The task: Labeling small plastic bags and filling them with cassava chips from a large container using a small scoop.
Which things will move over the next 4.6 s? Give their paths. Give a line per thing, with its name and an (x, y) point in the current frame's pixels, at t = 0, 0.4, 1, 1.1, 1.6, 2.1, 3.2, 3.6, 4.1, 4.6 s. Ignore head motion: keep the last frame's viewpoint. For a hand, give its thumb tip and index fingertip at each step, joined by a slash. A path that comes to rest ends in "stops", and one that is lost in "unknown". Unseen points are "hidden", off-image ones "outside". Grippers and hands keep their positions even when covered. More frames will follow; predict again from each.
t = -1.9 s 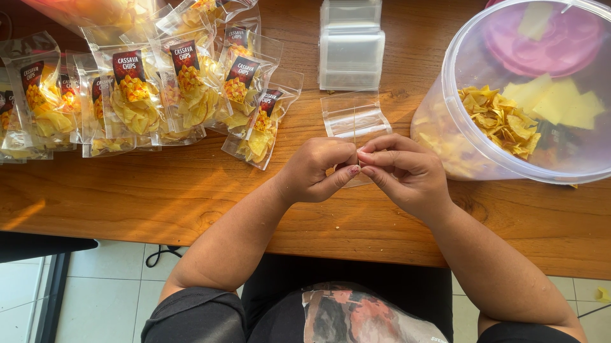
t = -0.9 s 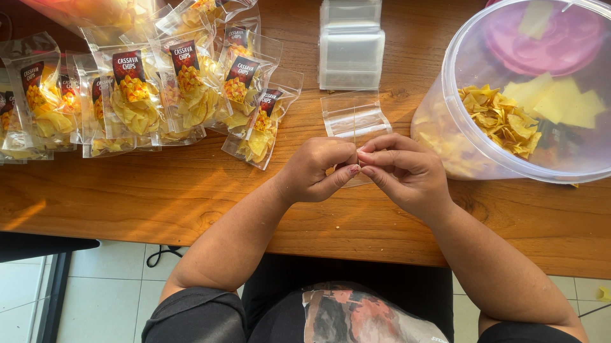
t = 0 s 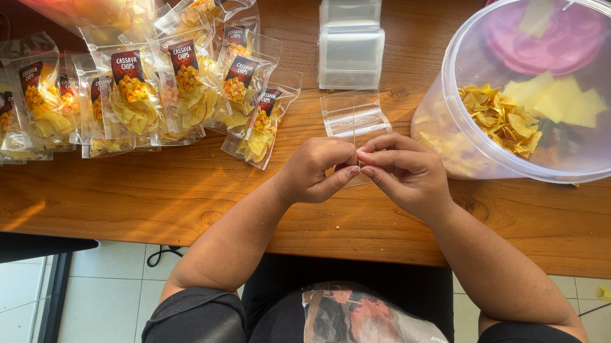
cassava chips sticker label: (355, 143) (356, 143) (356, 143) (356, 144) (356, 144) (356, 145) (352, 146) (361, 145) (360, 157) (359, 159)
left hand: (356, 164)/(349, 177) (356, 165)/(349, 175) (356, 165)/(348, 176) (356, 164)/(348, 175) (356, 165)/(348, 176) (353, 159)/(349, 178) (354, 146)/(350, 161) (361, 152)/(353, 157) (361, 156)/(356, 169) (360, 161)/(361, 174)

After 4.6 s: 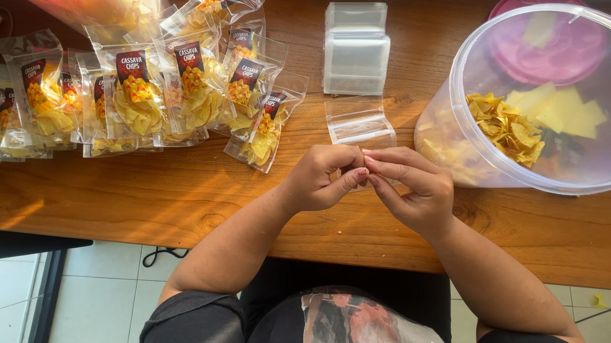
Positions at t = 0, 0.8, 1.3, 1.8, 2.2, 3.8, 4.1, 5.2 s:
cassava chips sticker label: (365, 165) (365, 167) (364, 167) (364, 136) (351, 156) (374, 148) (364, 153) (370, 133)
yellow sticker backing paper: hidden hidden hidden (324, 124) (373, 133) (557, 100) hidden hidden
left hand: (366, 167)/(366, 180) (363, 170)/(360, 183) (363, 167)/(356, 178) (300, 131)/(312, 144) (340, 140)/(347, 149) (363, 154)/(354, 119) (372, 169)/(356, 161) (346, 155)/(347, 128)
right hand: (365, 173)/(364, 165) (364, 173)/(361, 166) (365, 168)/(365, 163) (385, 150)/(382, 150) (369, 164)/(365, 161) (596, 108)/(605, 90) outside (372, 151)/(372, 146)

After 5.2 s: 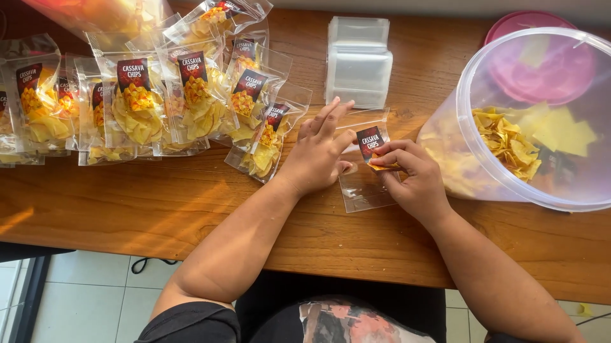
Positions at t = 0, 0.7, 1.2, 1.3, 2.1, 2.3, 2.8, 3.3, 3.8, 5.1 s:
cassava chips sticker label: (373, 149) (367, 155) (365, 156) (363, 156) (366, 156) (365, 157) (366, 161) (366, 167) (363, 170) (371, 146)
small clear zip bag: (365, 164) (368, 168) (368, 169) (366, 169) (367, 169) (367, 169) (367, 170) (367, 172) (364, 174) (371, 151)
left hand: (348, 169)/(350, 142) (352, 179)/(347, 145) (351, 182)/(347, 145) (351, 182)/(347, 145) (352, 180)/(353, 151) (353, 180)/(352, 154) (354, 180)/(352, 153) (351, 181)/(354, 151) (349, 182)/(353, 148) (359, 148)/(373, 124)
right hand: (376, 167)/(376, 162) (370, 169)/(370, 168) (367, 169)/(370, 166) (367, 168)/(370, 166) (367, 168)/(369, 166) (367, 170)/(369, 168) (371, 177)/(370, 174) (365, 190)/(363, 185) (381, 190)/(363, 185) (381, 160)/(408, 119)

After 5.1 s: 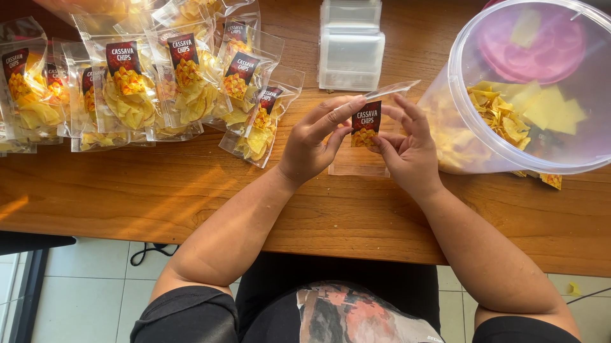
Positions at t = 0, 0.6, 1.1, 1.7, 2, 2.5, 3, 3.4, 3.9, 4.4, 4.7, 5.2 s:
cassava chips sticker label: (366, 124) (362, 112) (354, 142) (351, 142) (350, 142) (349, 140) (337, 173) (346, 129) (343, 125) (341, 126) stops
small clear zip bag: (366, 129) (362, 119) (354, 146) (352, 148) (351, 147) (350, 146) (332, 182) (340, 128) (335, 119) (332, 119) stops
left hand: (353, 125)/(366, 99) (344, 117)/(332, 76) (346, 165)/(345, 117) (348, 182)/(343, 118) (347, 182)/(341, 118) (343, 180)/(340, 118) (343, 153)/(348, 147) (369, 158)/(349, 151) (366, 164)/(353, 164) (359, 152)/(353, 166) (361, 149)/(355, 165) (372, 157)/(355, 164)
right hand: (376, 139)/(402, 96) (379, 140)/(408, 105) (354, 166)/(356, 138) (353, 164)/(353, 156) (354, 164)/(355, 157) (351, 162)/(355, 157) (371, 149)/(370, 146) (389, 143)/(395, 142) (357, 172)/(364, 152) (356, 169)/(366, 141) (362, 166)/(370, 139) (365, 159)/(371, 144)

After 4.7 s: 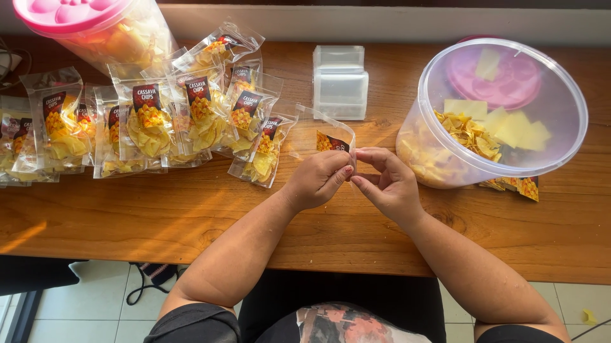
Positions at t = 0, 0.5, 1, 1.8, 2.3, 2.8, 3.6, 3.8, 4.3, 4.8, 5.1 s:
cassava chips sticker label: (332, 144) (331, 142) (330, 146) (336, 147) (329, 141) (328, 137) (327, 143) (336, 147) (339, 155) (342, 164) (343, 168)
small clear zip bag: (325, 139) (324, 137) (325, 139) (328, 143) (323, 136) (321, 131) (320, 139) (334, 142) (332, 156) (335, 166) (342, 167)
left hand: (350, 163)/(346, 178) (361, 170)/(347, 178) (358, 173)/(345, 182) (352, 164)/(347, 170) (347, 160)/(339, 171) (345, 155)/(339, 164) (362, 166)/(354, 171) (371, 179)/(364, 149) (354, 182)/(374, 145) (364, 174)/(378, 159) (341, 172)/(364, 137)
right hand: (352, 180)/(359, 155) (356, 174)/(360, 161) (356, 173)/(363, 187) (367, 162)/(378, 176) (359, 162)/(357, 164) (352, 188)/(356, 149) (355, 194)/(350, 147) (365, 188)/(361, 142) (360, 194)/(346, 159) (348, 208)/(343, 186) (355, 198)/(341, 173)

